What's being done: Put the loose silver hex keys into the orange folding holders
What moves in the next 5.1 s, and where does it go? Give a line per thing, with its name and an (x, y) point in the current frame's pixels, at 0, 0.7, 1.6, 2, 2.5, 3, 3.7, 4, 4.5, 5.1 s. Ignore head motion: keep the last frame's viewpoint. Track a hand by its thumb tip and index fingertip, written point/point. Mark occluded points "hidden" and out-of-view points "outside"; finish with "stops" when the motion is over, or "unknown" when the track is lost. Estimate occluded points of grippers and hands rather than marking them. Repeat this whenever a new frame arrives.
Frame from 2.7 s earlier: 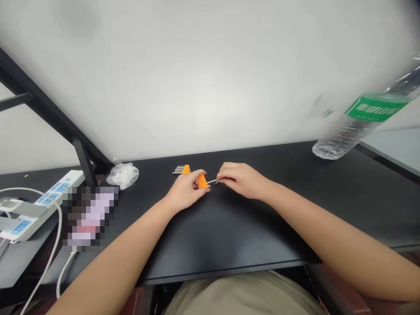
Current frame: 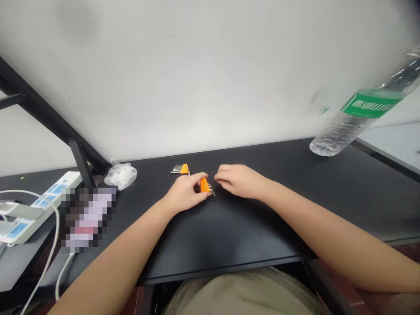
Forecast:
silver hex key: hidden hidden hidden hidden hidden (220, 176) (220, 176) (212, 181) (213, 182) (209, 182)
left hand: (209, 193)/(210, 179) (209, 193)/(209, 179) (209, 193)/(209, 181) (209, 193)/(208, 181) (211, 194)/(211, 188) (211, 195)/(210, 180) (211, 194)/(211, 181) (210, 195)/(210, 182) (210, 195)/(210, 183) (211, 197)/(210, 188)
right hand: (222, 183)/(217, 184) (226, 181)/(225, 183) (221, 177)/(218, 182) (221, 178)/(216, 182) (216, 187)/(209, 187) (230, 176)/(225, 176) (231, 183)/(230, 185) (224, 182)/(222, 185) (223, 183)/(217, 185) (223, 185)/(215, 189)

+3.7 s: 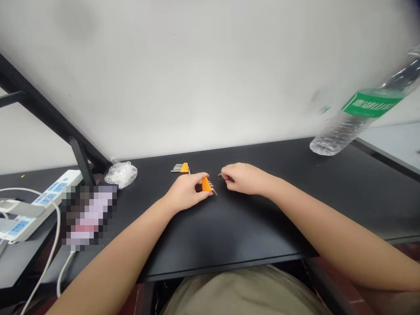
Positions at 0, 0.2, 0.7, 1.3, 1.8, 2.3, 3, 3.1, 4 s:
silver hex key: (220, 175) (213, 180) (213, 181) (210, 181) (211, 181) (210, 181) hidden hidden hidden
right hand: (231, 182)/(230, 184) (225, 181)/(222, 184) (223, 182)/(217, 184) (224, 184)/(215, 188) (216, 181)/(213, 183) (215, 181)/(213, 186) (230, 172)/(227, 174) (230, 172)/(229, 176) (226, 176)/(224, 180)

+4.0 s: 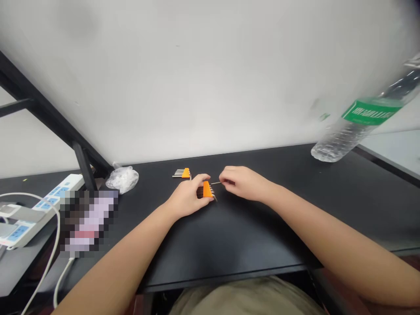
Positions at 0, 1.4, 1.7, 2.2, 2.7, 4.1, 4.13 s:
silver hex key: hidden hidden hidden hidden (225, 183) (214, 182) (214, 181)
left hand: (211, 200)/(211, 180) (212, 201)/(210, 186) (214, 203)/(211, 190) (216, 204)/(214, 191) (213, 199)/(215, 185) (212, 199)/(210, 183) (213, 200)/(210, 184)
right hand: (227, 183)/(226, 186) (227, 184)/(219, 188) (225, 188)/(217, 192) (220, 186)/(216, 192) (234, 184)/(234, 185) (227, 184)/(221, 187) (227, 184)/(219, 187)

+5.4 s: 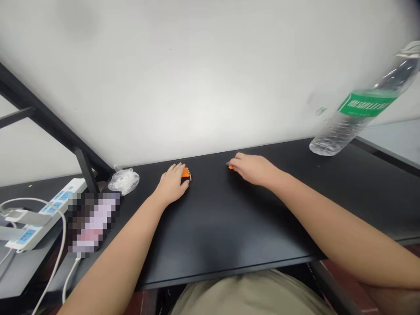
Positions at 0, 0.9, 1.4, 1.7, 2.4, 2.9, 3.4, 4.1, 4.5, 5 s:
orange hex key holder: (231, 166) (248, 160) stops
orange hex key holder: (186, 173) (200, 182) (204, 179) (203, 180) (204, 183) (203, 184) (202, 185) (200, 187) (202, 189) (202, 193)
bunch of silver hex keys: hidden (197, 184) (199, 182) (196, 182) (207, 179) (206, 181) (209, 183) (210, 185) (209, 187) (211, 189)
left hand: (188, 181)/(187, 167) (203, 186)/(208, 175) (207, 183)/(208, 177) (206, 183)/(205, 178) (207, 183)/(205, 178) (203, 183)/(205, 179) (202, 185)/(205, 181) (199, 186)/(204, 182) (202, 187)/(206, 184) (200, 190)/(203, 188)
right hand: (236, 169)/(233, 168) (203, 186)/(203, 180) (208, 182)/(209, 184) (209, 180)/(208, 182) (208, 182)/(207, 183) (211, 185)/(211, 184) (217, 185)/(217, 187) (221, 181)/(222, 186) (217, 189)/(214, 187) (221, 188)/(222, 190)

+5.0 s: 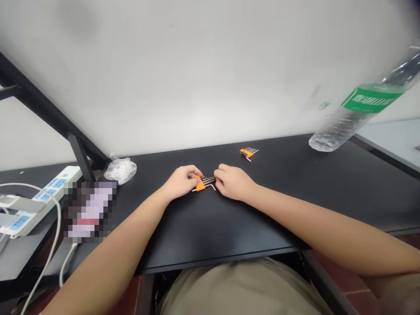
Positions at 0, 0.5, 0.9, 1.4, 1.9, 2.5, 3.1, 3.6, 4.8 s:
orange hex key holder: (199, 184) (197, 184) (198, 184) (199, 184) (200, 180) (194, 173) (204, 179) (206, 177) (201, 182)
bunch of silver hex keys: (209, 180) (210, 179) (212, 174) (213, 171) stops
large silver hex key: (206, 186) (204, 187) (206, 186) (206, 186) (207, 182) (208, 173) hidden hidden (212, 172)
small silver hex keys: hidden hidden hidden hidden hidden (198, 167) (206, 172) (207, 169) (216, 161)
left hand: (198, 181)/(201, 179) (198, 181)/(201, 180) (199, 181)/(202, 179) (199, 181)/(203, 179) (199, 177)/(202, 174) (195, 170)/(195, 165) (205, 178)/(206, 169) (206, 175)/(204, 169) (203, 178)/(202, 175)
right hand: (219, 180)/(219, 182) (220, 179)/(218, 178) (219, 173)/(216, 171) (219, 171)/(218, 170) (213, 182)/(211, 180) (219, 172)/(214, 167) (211, 176)/(207, 176) (211, 174)/(206, 168) (226, 161)/(220, 162)

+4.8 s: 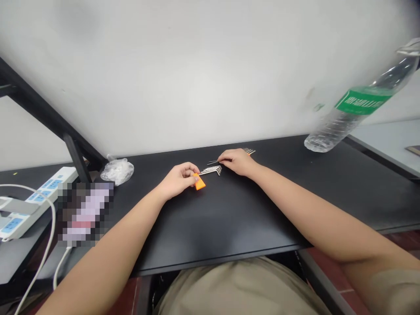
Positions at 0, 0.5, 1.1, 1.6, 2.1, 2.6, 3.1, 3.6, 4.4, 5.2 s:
orange hex key holder: (199, 182) (200, 183) (200, 183) (200, 178) (192, 170) (193, 167) (194, 167) (197, 169) (197, 172) (195, 175)
large silver hex key: (209, 172) (209, 172) (209, 172) (209, 172) (207, 173) (212, 182) (208, 170) (209, 170) (204, 176) (200, 180)
left hand: (201, 179)/(199, 176) (201, 180)/(200, 177) (202, 180)/(201, 176) (201, 175)/(201, 172) (195, 166)/(197, 162) (197, 176)/(196, 158) (199, 176)/(196, 157) (201, 178)/(199, 160) (200, 180)/(202, 164) (198, 183)/(199, 169)
right hand: (223, 161)/(217, 163) (221, 162)/(215, 163) (223, 164)/(215, 167) (226, 163)/(217, 164) (219, 174)/(215, 175) (222, 180)/(220, 180) (218, 169)/(217, 169) (217, 171)/(216, 171) (207, 179)/(204, 178) (223, 179)/(222, 179)

